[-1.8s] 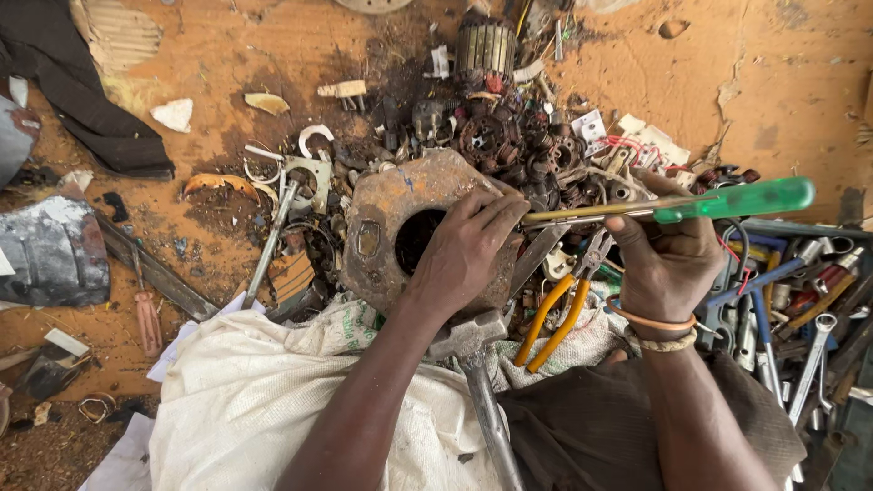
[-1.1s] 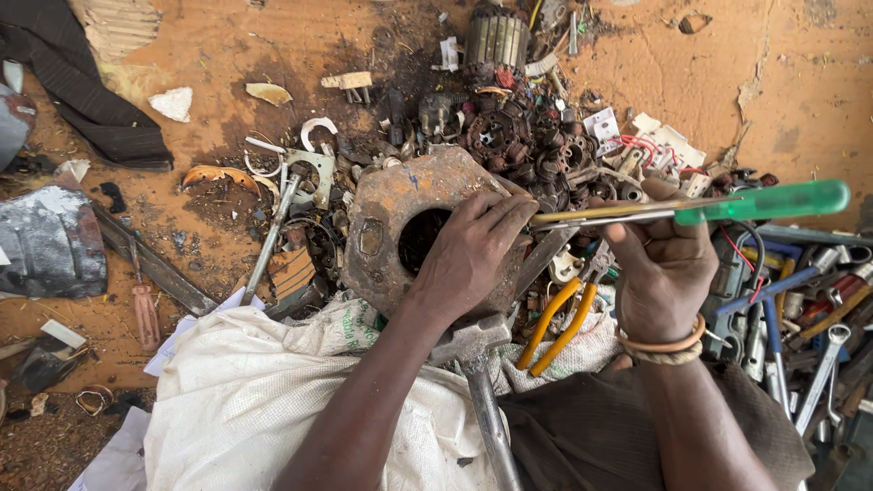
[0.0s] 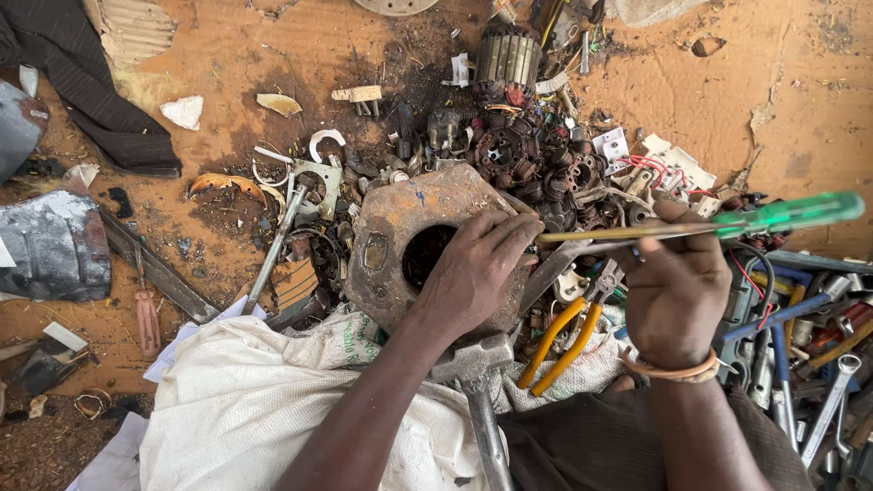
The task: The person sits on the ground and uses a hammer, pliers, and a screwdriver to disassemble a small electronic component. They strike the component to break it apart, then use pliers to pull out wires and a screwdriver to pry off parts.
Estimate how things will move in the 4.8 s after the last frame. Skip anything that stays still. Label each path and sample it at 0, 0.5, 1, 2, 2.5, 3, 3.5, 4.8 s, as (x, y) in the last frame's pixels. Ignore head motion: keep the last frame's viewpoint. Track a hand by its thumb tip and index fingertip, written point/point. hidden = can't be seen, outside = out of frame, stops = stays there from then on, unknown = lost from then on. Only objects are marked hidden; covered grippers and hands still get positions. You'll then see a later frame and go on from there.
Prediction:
green-handled screwdriver: (730, 224) (641, 298) (678, 478) (650, 479) (590, 455) outside outside outside
thin brass rod component: (621, 233) (636, 300) (441, 428) (447, 454) (394, 454) (402, 484) outside (397, 481)
left hand: (522, 259)/(539, 222) (597, 372)/(609, 288) (532, 487)/(542, 453) outside/(516, 487) outside/(472, 477) outside outside outside/(488, 484)
right hand: (654, 239)/(664, 211) (626, 309)/(586, 318) (577, 475)/(581, 432) (572, 476)/(563, 444) (523, 463)/(517, 440) outside/(536, 477) outside/(537, 490) outside

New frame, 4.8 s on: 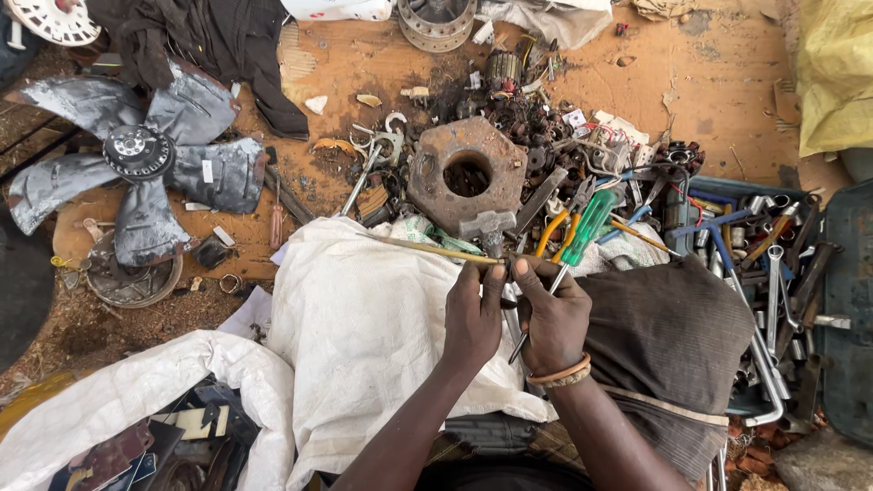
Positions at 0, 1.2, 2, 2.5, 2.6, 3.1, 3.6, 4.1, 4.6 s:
green-handled screwdriver: (570, 258) (569, 267) (571, 262) (567, 271) (568, 266) (559, 256) (521, 166) (572, 190) (639, 242)
thin brass rod component: (443, 252) (462, 252) (454, 258) (450, 271) (449, 261) (429, 270) (436, 163) (456, 175) (451, 184)
small metal clip: hidden hidden hidden hidden hidden hidden hidden (540, 193) (589, 247)
left hand: (501, 268)/(500, 269) (486, 266)/(484, 277) (427, 445)/(418, 418) (477, 377)/(481, 347) (480, 365)/(486, 333) (485, 282)/(504, 248) (442, 174)/(437, 155) (454, 188)/(454, 168) (451, 195)/(449, 178)
right hand: (524, 266)/(521, 262) (525, 273)/(525, 266) (541, 270)/(536, 278) (537, 279)/(528, 283) (537, 272)/(527, 277) (528, 258)/(519, 258) (510, 174)/(520, 169) (553, 194)/(541, 184) (608, 256)/(595, 234)

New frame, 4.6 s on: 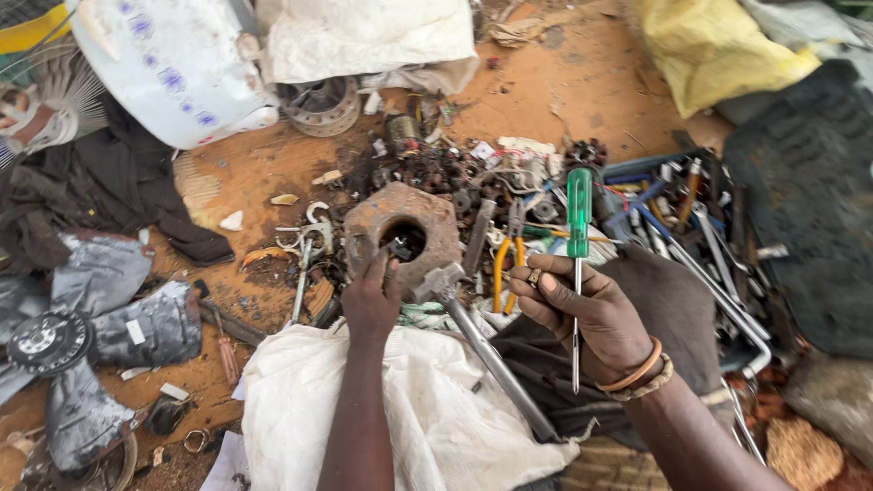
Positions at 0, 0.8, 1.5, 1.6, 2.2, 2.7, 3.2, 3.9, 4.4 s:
green-handled screwdriver: (577, 252) (562, 225) (552, 208) stops
thin brass rod component: (389, 254) (375, 267) (362, 280) (369, 275) (405, 278) (365, 273) (371, 271) (365, 280) (372, 274)
steel hammer: (484, 349) (484, 349) (484, 349) (484, 349) (484, 349) (475, 342) (441, 280) (426, 261) (430, 277)
left hand: (393, 265)/(385, 249) (416, 265)/(413, 252) (407, 278)/(406, 262) (417, 277)/(417, 261) (424, 285)/(432, 263) (361, 279)/(357, 285) (367, 278)/(363, 294) (362, 284)/(359, 300) (366, 277)/(366, 296)
right hand: (552, 280)/(534, 262) outside (558, 239)/(567, 227) (508, 263)/(511, 249) (445, 270)/(448, 259) (458, 333)/(476, 319) (444, 288)/(444, 269) (433, 264)/(428, 245) (437, 284)/(442, 257)

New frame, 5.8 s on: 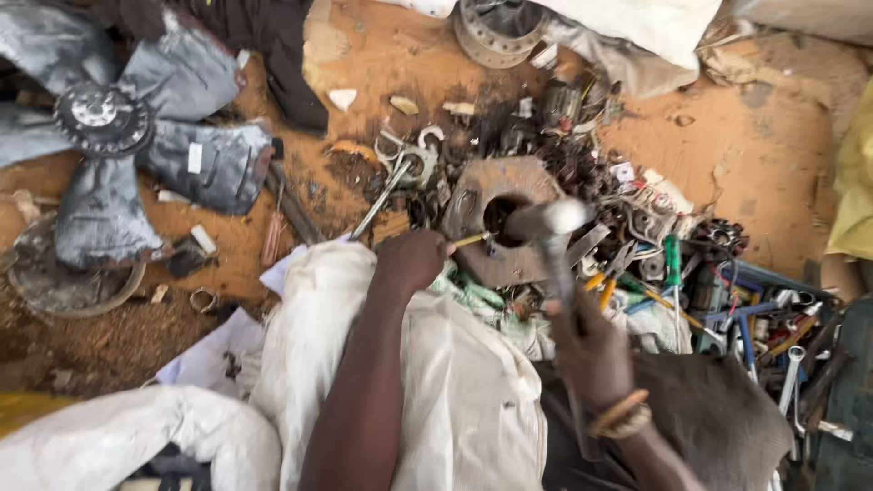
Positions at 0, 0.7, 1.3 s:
thin brass rod component: (461, 243) (459, 239) (441, 171)
steel hammer: (563, 303) (570, 304) (555, 358)
left hand: (452, 248)/(441, 256) (452, 249)/(447, 244) (431, 189)/(422, 198)
right hand: (559, 309)/(563, 283) (562, 319)/(563, 295) (538, 298)/(547, 278)

